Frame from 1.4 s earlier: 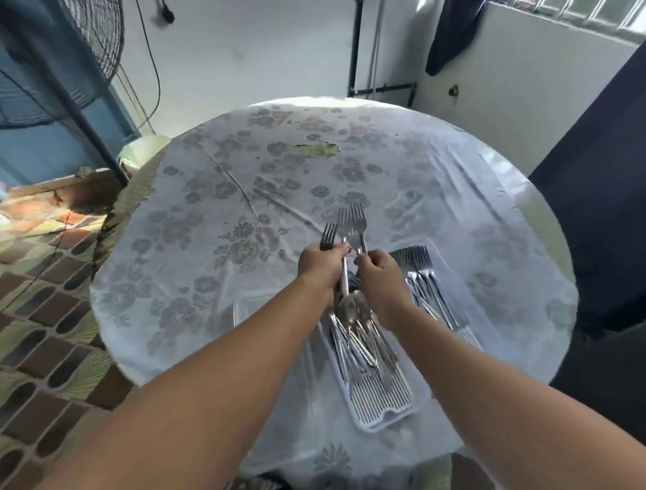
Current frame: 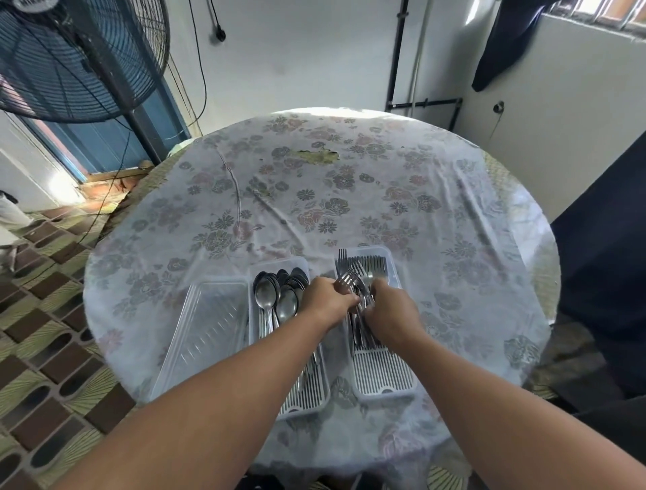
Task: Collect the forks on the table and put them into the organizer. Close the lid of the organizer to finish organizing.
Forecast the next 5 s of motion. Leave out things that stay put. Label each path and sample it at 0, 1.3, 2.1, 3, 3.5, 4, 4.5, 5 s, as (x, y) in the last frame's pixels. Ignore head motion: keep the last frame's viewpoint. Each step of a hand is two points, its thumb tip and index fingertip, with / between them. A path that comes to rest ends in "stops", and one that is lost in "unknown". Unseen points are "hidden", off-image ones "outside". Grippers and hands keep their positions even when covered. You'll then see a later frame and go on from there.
bunch of metal forks: (355, 288) (370, 295) (368, 298) (366, 302) (369, 302) (364, 303) stops
left hand: (360, 299)/(350, 300) (367, 266)/(364, 270) (365, 297)/(360, 266) (372, 322)/(367, 316) (362, 318)/(360, 299) (347, 303)/(346, 274) (342, 270)/(333, 258) (223, 306)/(223, 307)
right hand: (376, 306)/(372, 290) (376, 276)/(371, 274) (378, 296)/(375, 274) (371, 300)/(366, 283) (372, 293)/(383, 272) (367, 296)/(378, 270) (352, 285)/(357, 263) (254, 304)/(258, 289)

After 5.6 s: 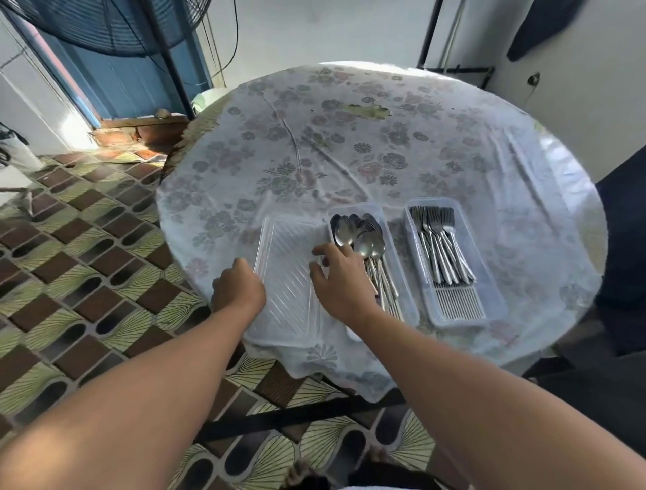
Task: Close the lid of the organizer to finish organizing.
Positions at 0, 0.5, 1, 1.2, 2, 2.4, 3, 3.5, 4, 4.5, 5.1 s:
clear plastic lid: (289, 278) (328, 259) (366, 273) (368, 270) (371, 271) (369, 270) stops
clear plastic lid: hidden (287, 269) (287, 269) (287, 269) (287, 269) (287, 269) (287, 269) (287, 269) (295, 285) (365, 257) (453, 253)
left hand: (246, 272)/(246, 277) (340, 250)/(347, 248) (366, 273)/(330, 249) (371, 275)/(332, 246) (391, 292)/(349, 236) (388, 293)/(346, 235) (392, 293)/(345, 233) (387, 289)/(343, 234) (262, 300)/(254, 296) (364, 240)/(361, 233) (471, 280)/(446, 236)
right hand: (313, 264)/(315, 252) (338, 233)/(334, 243) (382, 257)/(391, 234) (387, 258)/(386, 230) (349, 237)/(340, 207) (351, 225)/(362, 202) (391, 285)/(402, 254) (393, 287)/(403, 259) (364, 277)/(369, 252) (365, 186)/(340, 218) (485, 237)/(478, 212)

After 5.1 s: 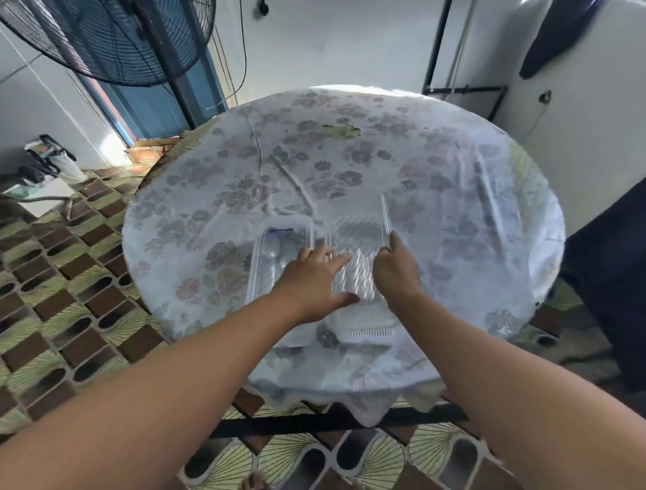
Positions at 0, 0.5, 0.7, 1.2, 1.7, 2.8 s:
left hand: (359, 294)/(349, 251) (373, 321)/(357, 270) (373, 323)/(354, 258) (374, 323)/(358, 244) (374, 321)/(354, 245) (372, 310)/(343, 250)
right hand: (388, 253)/(391, 229) (392, 270)/(399, 249) (387, 269)/(401, 246) (335, 229)/(341, 212) (372, 252)/(391, 235) (380, 300)/(400, 272)

